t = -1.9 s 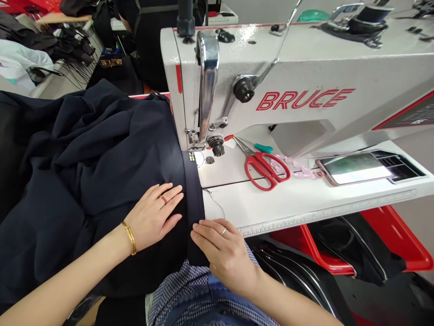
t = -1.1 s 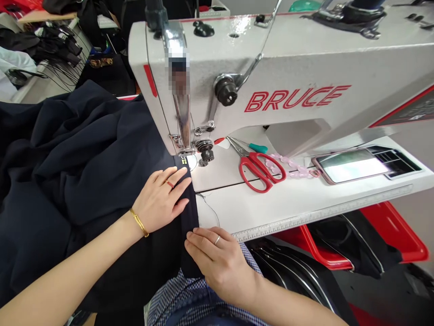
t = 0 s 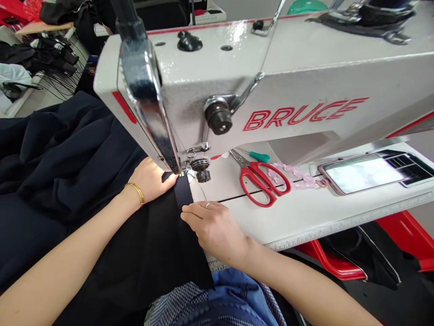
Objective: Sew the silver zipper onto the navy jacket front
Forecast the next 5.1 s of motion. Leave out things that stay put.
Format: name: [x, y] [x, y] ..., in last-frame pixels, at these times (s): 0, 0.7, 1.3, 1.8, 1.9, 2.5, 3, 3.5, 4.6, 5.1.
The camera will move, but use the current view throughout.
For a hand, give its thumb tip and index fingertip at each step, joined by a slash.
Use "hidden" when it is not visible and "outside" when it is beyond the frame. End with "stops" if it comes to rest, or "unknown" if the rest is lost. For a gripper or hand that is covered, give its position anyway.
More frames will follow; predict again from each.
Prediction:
navy and black jacket with zipper: [95, 195] [33, 293] [58, 286] [64, 277] [61, 280] [33, 322] [39, 305] [60, 272] [77, 229] [65, 244]
left hand: [176, 172]/[171, 174] outside outside outside outside outside outside [167, 212]/[171, 197] [169, 179]/[175, 170] [166, 222]/[168, 200]
right hand: [193, 216]/[183, 220] outside/[201, 295] outside outside outside outside outside outside outside outside

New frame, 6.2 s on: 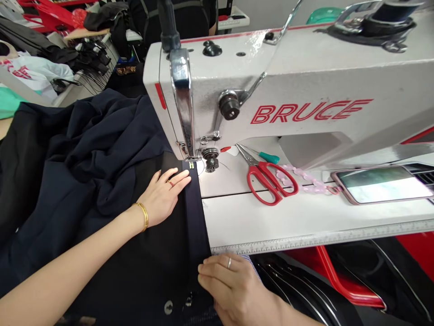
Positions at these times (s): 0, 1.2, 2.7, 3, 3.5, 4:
navy and black jacket with zipper: [102, 195] [98, 193] [101, 184] [104, 180] [97, 169] [77, 173]
left hand: [174, 193]/[190, 180] [175, 198]/[192, 186] [191, 199]/[194, 186] [193, 200]/[194, 184] [188, 176]/[187, 166] [187, 169]/[186, 160]
right hand: [211, 288]/[197, 281] [213, 271]/[199, 267] [208, 236]/[199, 237] [207, 230]/[200, 234] [200, 204]/[197, 210] [197, 198]/[191, 199]

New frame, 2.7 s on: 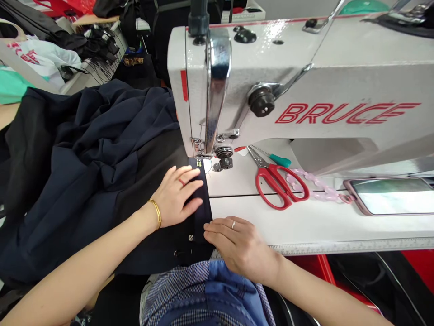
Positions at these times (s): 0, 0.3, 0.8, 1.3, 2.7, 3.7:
navy and black jacket with zipper: [108, 177] [112, 173] [105, 160] [84, 164] [69, 196] [87, 186]
left hand: [198, 197]/[201, 185] [199, 199]/[201, 183] [196, 174]/[194, 164] [195, 166]/[193, 157] [172, 249]/[164, 264] [180, 172]/[184, 168]
right hand: [214, 237]/[205, 237] [214, 231]/[206, 234] [207, 204]/[204, 209] [204, 197]/[198, 198] [191, 265]/[179, 265] [192, 259]/[186, 249]

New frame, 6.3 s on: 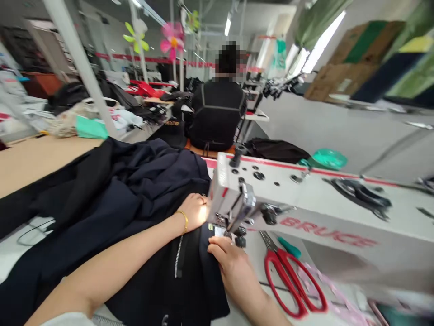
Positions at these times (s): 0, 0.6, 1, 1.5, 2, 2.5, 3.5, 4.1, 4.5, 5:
navy and black jacket with zipper: [125, 213] [107, 226] [119, 217] [140, 211] [148, 206] [146, 203] [148, 206] [148, 206] [150, 205] [150, 201]
left hand: [208, 211]/[206, 213] [192, 251]/[198, 238] [184, 257]/[190, 240] [195, 259]/[204, 248] [202, 252]/[206, 238] [204, 231]/[205, 224] [198, 278]/[205, 275] [196, 259]/[206, 259] [202, 272]/[206, 270] [201, 262]/[207, 243]
right hand: [223, 255]/[208, 252] [212, 294]/[198, 286] [208, 300]/[201, 297] [208, 311]/[203, 302] [208, 308]/[204, 307] [210, 279]/[208, 281] [211, 303]/[207, 293] [207, 300]/[205, 292] [206, 300]/[204, 289] [208, 293]/[205, 286]

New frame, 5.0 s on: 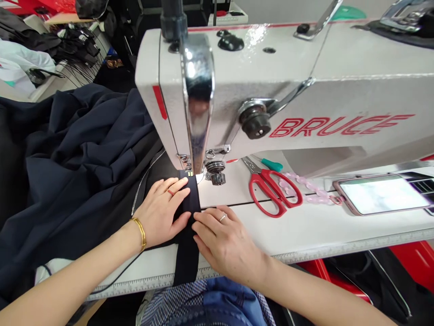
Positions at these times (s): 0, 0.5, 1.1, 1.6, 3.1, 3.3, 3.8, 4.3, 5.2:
navy and black jacket with zipper: [88, 172] [77, 165] [85, 161] [84, 159] [83, 159] [82, 158] [83, 161] [77, 164] [38, 212]
left hand: [186, 210]/[189, 192] [176, 174]/[179, 178] [184, 196]/[191, 195] [178, 190]/[187, 186] [183, 179]/[183, 177] [182, 177]/[182, 178] [182, 178]/[184, 178] [177, 188]/[181, 187] [149, 286]/[154, 291]
right hand: [197, 234]/[194, 229] [193, 205]/[198, 207] [202, 204]/[199, 206] [206, 205]/[200, 207] [201, 187]/[202, 188] [202, 180]/[205, 188] [206, 167]/[209, 184] [204, 175]/[212, 189] [181, 269]/[174, 286]

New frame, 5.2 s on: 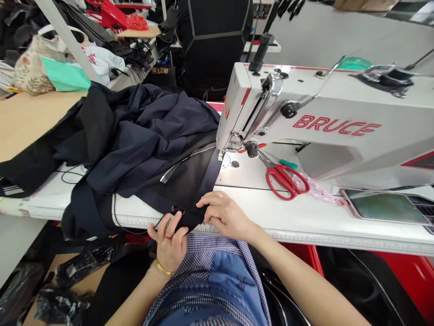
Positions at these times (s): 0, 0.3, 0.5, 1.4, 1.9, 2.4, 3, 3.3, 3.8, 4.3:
navy and black jacket with zipper: [132, 154] [136, 154] [138, 153] [143, 153] [142, 153] [139, 152] [99, 146] [102, 147] [111, 143] [119, 144]
left hand: [182, 229]/[187, 231] [180, 232]/[186, 231] [177, 221]/[182, 219] [189, 197]/[192, 195] [187, 194]/[189, 191] [190, 198]/[187, 191] [27, 206]/[19, 197] [93, 198]/[70, 179] [98, 151]/[107, 142] [140, 193]/[146, 194]
right hand: [213, 215]/[207, 224] [214, 213]/[196, 209] [204, 211]/[195, 207] [199, 196]/[200, 201] [197, 192]/[200, 198] [196, 192]/[197, 197] [179, 159]/[177, 147] [175, 155]/[163, 142] [165, 204]/[172, 200] [195, 187]/[185, 186]

